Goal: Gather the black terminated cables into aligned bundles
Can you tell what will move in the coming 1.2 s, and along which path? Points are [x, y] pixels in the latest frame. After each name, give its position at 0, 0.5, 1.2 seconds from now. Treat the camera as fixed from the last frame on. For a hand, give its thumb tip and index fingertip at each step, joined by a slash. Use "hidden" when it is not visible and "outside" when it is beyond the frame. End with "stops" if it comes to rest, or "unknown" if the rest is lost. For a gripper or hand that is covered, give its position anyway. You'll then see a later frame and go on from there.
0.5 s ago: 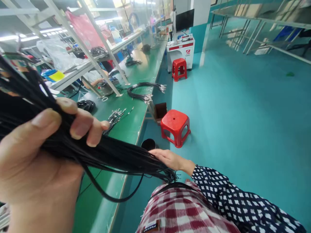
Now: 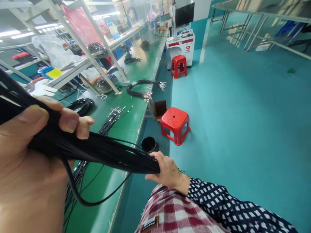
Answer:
thick bundle of black terminated cables: [104, 150] [117, 154] [113, 143]
right hand: [150, 178]/[153, 154] [175, 160]/[165, 154] [157, 173]/[152, 166]

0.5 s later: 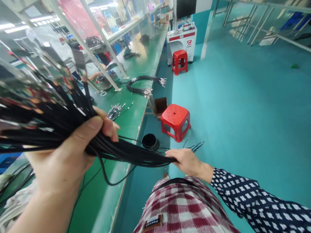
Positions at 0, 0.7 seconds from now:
thick bundle of black terminated cables: [119, 150] [114, 139]
left hand: [103, 120]/[95, 123] [92, 112]/[92, 113]
right hand: [176, 156]/[167, 150] [159, 169]/[153, 162]

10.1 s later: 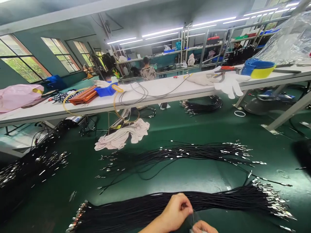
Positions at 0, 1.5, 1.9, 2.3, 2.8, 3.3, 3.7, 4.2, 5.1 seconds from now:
thick bundle of black terminated cables: [195, 201] [171, 210] [180, 205] [191, 217] [190, 216] [184, 216] [173, 218] [168, 220] [167, 217]
left hand: [194, 215]/[193, 215] [186, 209]/[185, 205] [187, 207]/[184, 205] [188, 211]/[185, 209] [190, 210]/[189, 211] [179, 204]/[176, 206] [173, 205]/[171, 205] [170, 219]/[171, 220] [166, 210]/[165, 209]

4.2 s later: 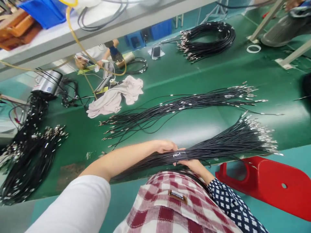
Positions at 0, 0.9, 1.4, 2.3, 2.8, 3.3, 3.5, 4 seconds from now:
thick bundle of black terminated cables: [176, 156] [174, 154] [176, 158] [180, 160] [179, 161] [177, 168] [172, 162] [173, 164]
small roll of clear wrapping film: [182, 163] [177, 163] [175, 151] [173, 147] [173, 136] [174, 143] [177, 149] [186, 206]
left hand: [177, 155]/[178, 155] [172, 150]/[171, 150] [171, 157]/[172, 159] [175, 163]/[180, 161] [174, 162]/[176, 162] [176, 165]/[177, 171] [175, 158]/[175, 167] [173, 162]/[172, 169]
right hand: [179, 160]/[178, 158] [173, 164]/[172, 161] [174, 160]/[177, 150] [191, 163]/[187, 162] [170, 138]/[173, 135] [173, 144]/[174, 139] [176, 154]/[178, 146] [181, 215]/[180, 194]

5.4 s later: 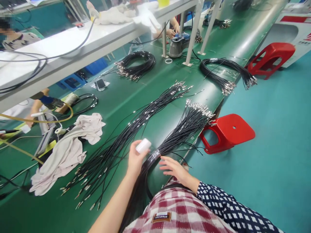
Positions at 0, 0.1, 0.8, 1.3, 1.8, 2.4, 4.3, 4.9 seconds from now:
thick bundle of black terminated cables: [155, 157] [155, 157] [161, 161] [159, 160] [162, 159] [164, 163] [168, 160] [157, 154]
small roll of clear wrapping film: [143, 146] [156, 155] [150, 153] [147, 152] [169, 174] [165, 155] hidden [200, 168]
left hand: [150, 151]/[143, 143] [159, 162]/[154, 152] [164, 161]/[161, 160] [153, 151]/[152, 153] [165, 167]/[165, 164] [165, 159]/[168, 164] [174, 162]/[170, 164] [155, 160]/[155, 155]
right hand: [167, 161]/[161, 159] [171, 151]/[158, 158] [159, 167]/[159, 161] [164, 169]/[160, 156] [165, 164]/[163, 164] [166, 169]/[163, 155] [172, 163]/[172, 165] [194, 164]/[197, 169]

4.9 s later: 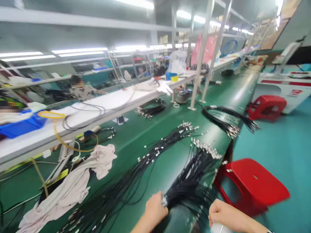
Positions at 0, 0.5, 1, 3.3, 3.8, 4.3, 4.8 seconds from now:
thick bundle of black terminated cables: [167, 199] hidden hidden [152, 202] [165, 208] [231, 205] [271, 95]
small roll of clear wrapping film: [220, 229] [137, 98] [115, 112] [116, 96] [116, 96] [116, 96] hidden
right hand: [211, 220]/[217, 229] [137, 90]/[133, 93] [110, 104]/[109, 110] [147, 145]/[142, 142] [187, 203]/[180, 193] [280, 210]/[266, 193] outside

